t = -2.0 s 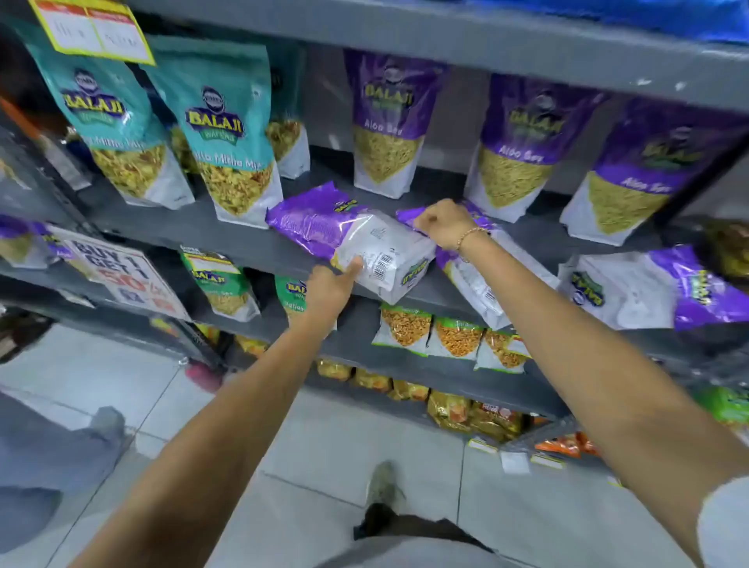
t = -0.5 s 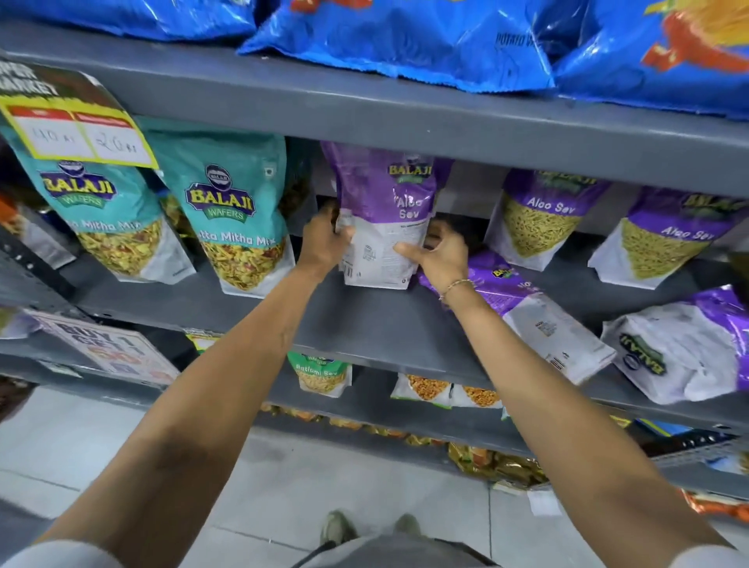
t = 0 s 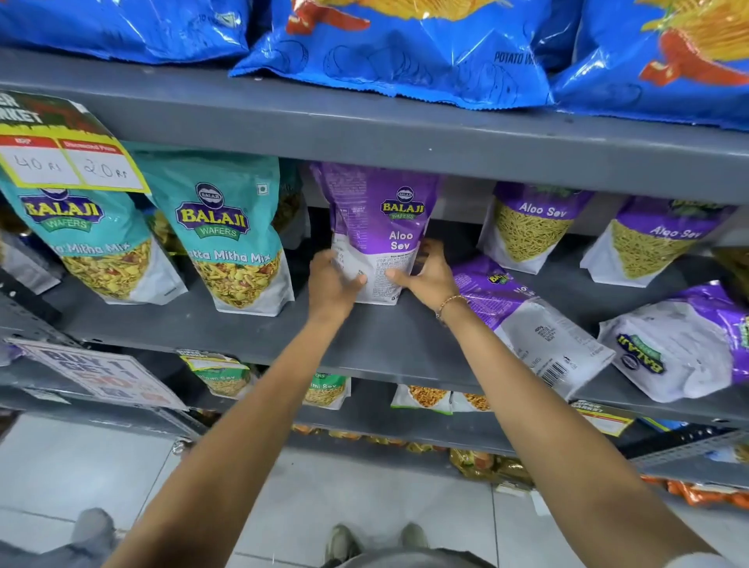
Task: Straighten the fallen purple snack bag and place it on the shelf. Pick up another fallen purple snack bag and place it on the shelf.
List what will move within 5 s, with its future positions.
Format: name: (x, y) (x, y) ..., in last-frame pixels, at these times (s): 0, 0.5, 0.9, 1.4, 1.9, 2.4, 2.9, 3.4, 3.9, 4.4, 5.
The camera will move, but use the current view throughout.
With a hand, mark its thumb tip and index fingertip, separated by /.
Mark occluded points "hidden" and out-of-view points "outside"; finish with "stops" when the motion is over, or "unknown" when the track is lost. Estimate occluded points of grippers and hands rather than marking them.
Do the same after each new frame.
purple Aloo Sev snack bag: (377, 231) (381, 228) (370, 230) (371, 225) (366, 231) (353, 234) stops
purple Aloo Sev snack bag: (527, 326) (527, 326) (527, 326) (527, 326) (527, 326) (527, 326) (514, 326) (517, 281) (502, 245) (513, 246) (501, 250)
left hand: (367, 278)/(339, 260) (391, 276)/(348, 258) (378, 261)/(341, 241) (364, 269)/(335, 230) (347, 288)/(327, 246) (392, 311)/(377, 304) (525, 336)/(503, 345) (531, 320)/(496, 290) (477, 277)/(453, 249) (543, 316)/(482, 281) (491, 294)/(467, 257)
right hand: (384, 273)/(413, 246) (408, 298)/(398, 269) (423, 267)/(425, 252) (378, 266)/(393, 235) (372, 286)/(394, 258) (469, 280)/(470, 264) (561, 303)/(555, 303) (574, 304)/(566, 302) (526, 290)/(541, 268) (535, 318)/(531, 288) (520, 289)/(533, 260)

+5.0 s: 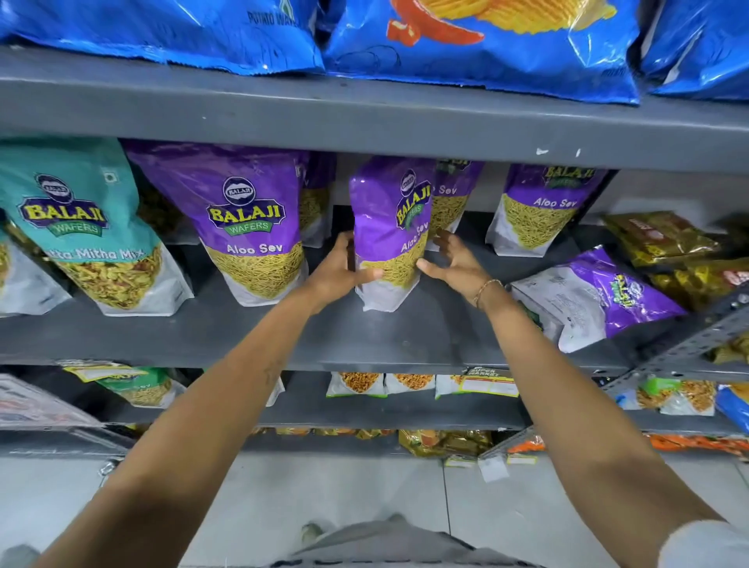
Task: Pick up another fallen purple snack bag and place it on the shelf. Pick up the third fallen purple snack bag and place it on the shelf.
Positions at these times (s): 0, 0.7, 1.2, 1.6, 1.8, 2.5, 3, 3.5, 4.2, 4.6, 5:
purple Aloo Sev snack bag: (591, 300) (591, 300) (591, 300) (591, 300) (591, 300) (557, 299) (576, 263) (516, 229) (504, 240) (499, 234) (506, 227)
left hand: (384, 273)/(363, 239) (384, 271)/(351, 235) (378, 289)/(348, 255) (421, 298)/(407, 290) (487, 273)/(474, 264) (541, 271)/(516, 290) (529, 293)/(510, 285) (499, 292)/(471, 266) (546, 308)/(494, 278) (513, 290)/(474, 263) (490, 284)/(471, 246)
right hand: (416, 266)/(430, 238) (387, 280)/(406, 245) (384, 296)/(406, 262) (463, 291)/(461, 280) (545, 293)/(541, 287) (586, 301)/(561, 323) (563, 310)/(586, 308) (531, 286)/(549, 250) (547, 315)/(533, 285) (541, 301)/(538, 278) (518, 290)/(525, 250)

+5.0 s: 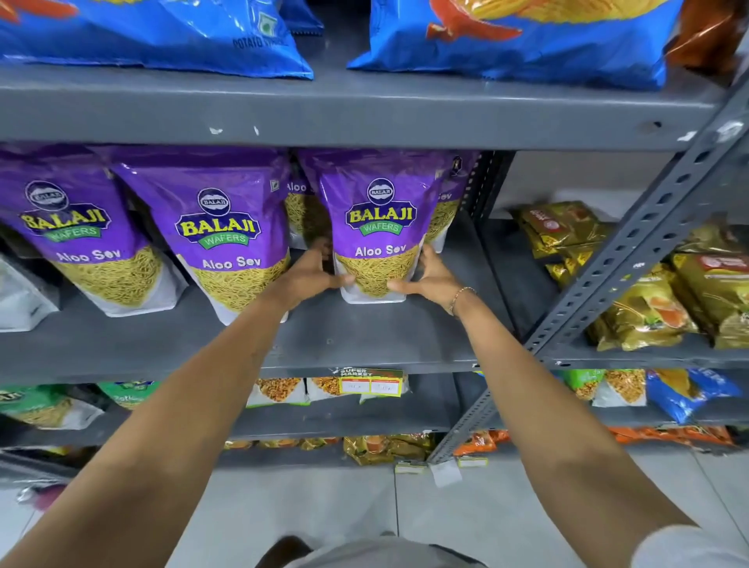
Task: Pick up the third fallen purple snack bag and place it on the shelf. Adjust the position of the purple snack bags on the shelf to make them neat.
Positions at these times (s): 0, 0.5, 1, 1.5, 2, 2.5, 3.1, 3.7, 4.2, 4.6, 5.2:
purple Aloo Sev snack bag: (220, 232) (220, 232) (220, 232) (220, 232) (220, 232) (220, 232) (220, 232) (220, 232) (228, 237) (247, 235) (300, 237)
purple Aloo Sev snack bag: (377, 223) (378, 229) (379, 235) (424, 237) (431, 239) (424, 236) (434, 236) stops
left hand: (356, 281)/(344, 244) (374, 297)/(349, 254) (367, 317)/(340, 271) (402, 319)/(383, 290) (423, 315)/(396, 275) (419, 311)/(390, 275) (418, 312)/(396, 272) (387, 317)/(366, 283) (245, 306)/(203, 276) (254, 313)/(231, 286) (299, 311)/(278, 281)
right hand: (385, 286)/(402, 245) (384, 291)/(405, 254) (385, 317)/(403, 279) (426, 314)/(439, 282) (497, 163)/(498, 162) (458, 160)/(457, 149) (506, 166)/(503, 165) (466, 224)/(465, 221) (270, 305)/(307, 263) (275, 309)/(290, 281) (320, 307)/(341, 278)

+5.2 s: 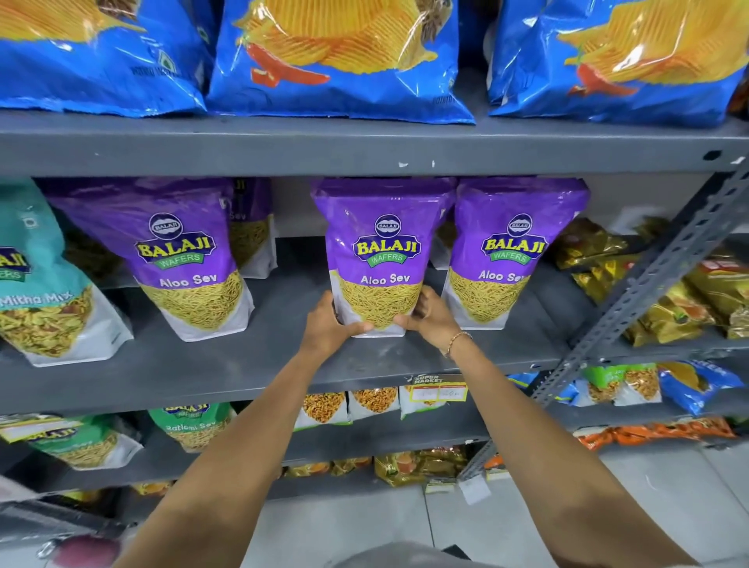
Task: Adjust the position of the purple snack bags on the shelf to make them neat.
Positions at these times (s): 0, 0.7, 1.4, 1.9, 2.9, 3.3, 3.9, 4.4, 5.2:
purple Aloo Sev snack bag: (173, 258) (173, 258) (188, 254) (224, 258) (208, 262) (208, 262) (208, 262) (211, 260) (217, 259)
left hand: (375, 324)/(347, 298) (344, 328)/(320, 306) (203, 324)/(167, 297) (228, 332)/(203, 301) (359, 324)/(310, 273) (366, 321)/(341, 300) (270, 348)/(265, 346) (234, 338)/(205, 301) (234, 334)/(203, 301)
right hand: (391, 320)/(404, 293) (390, 331)/(399, 338) (211, 320)/(234, 286) (239, 325)/(264, 297) (354, 188)/(368, 174) (373, 174)/(377, 156) (383, 306)/(417, 303) (371, 323)/(404, 289) (368, 323)/(393, 284)

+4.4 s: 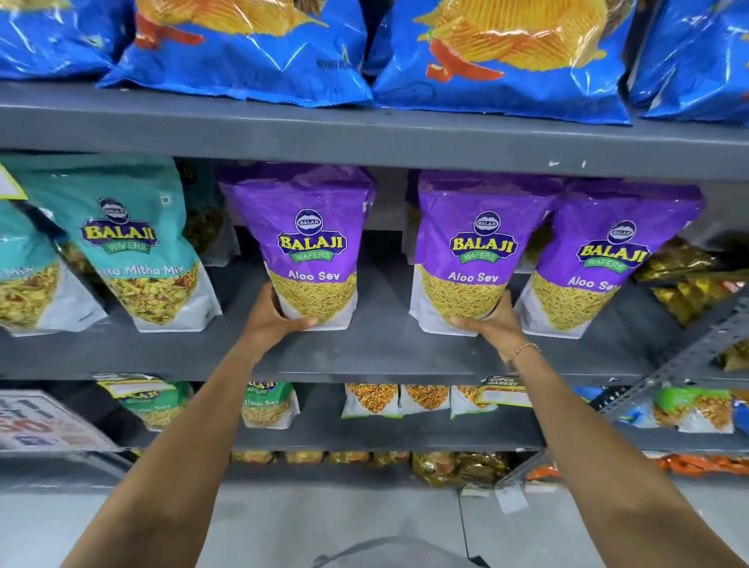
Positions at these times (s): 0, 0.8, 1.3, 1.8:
purple Aloo Sev snack bag: (603, 258) (603, 258) (603, 258) (581, 257)
left hand: (319, 322)/(289, 285) (318, 319)/(287, 285) (444, 334)/(409, 289) (462, 319)/(423, 293)
right hand: (450, 320)/(482, 289) (447, 320)/(470, 283) (582, 306)/(621, 311) (561, 329)/(580, 300)

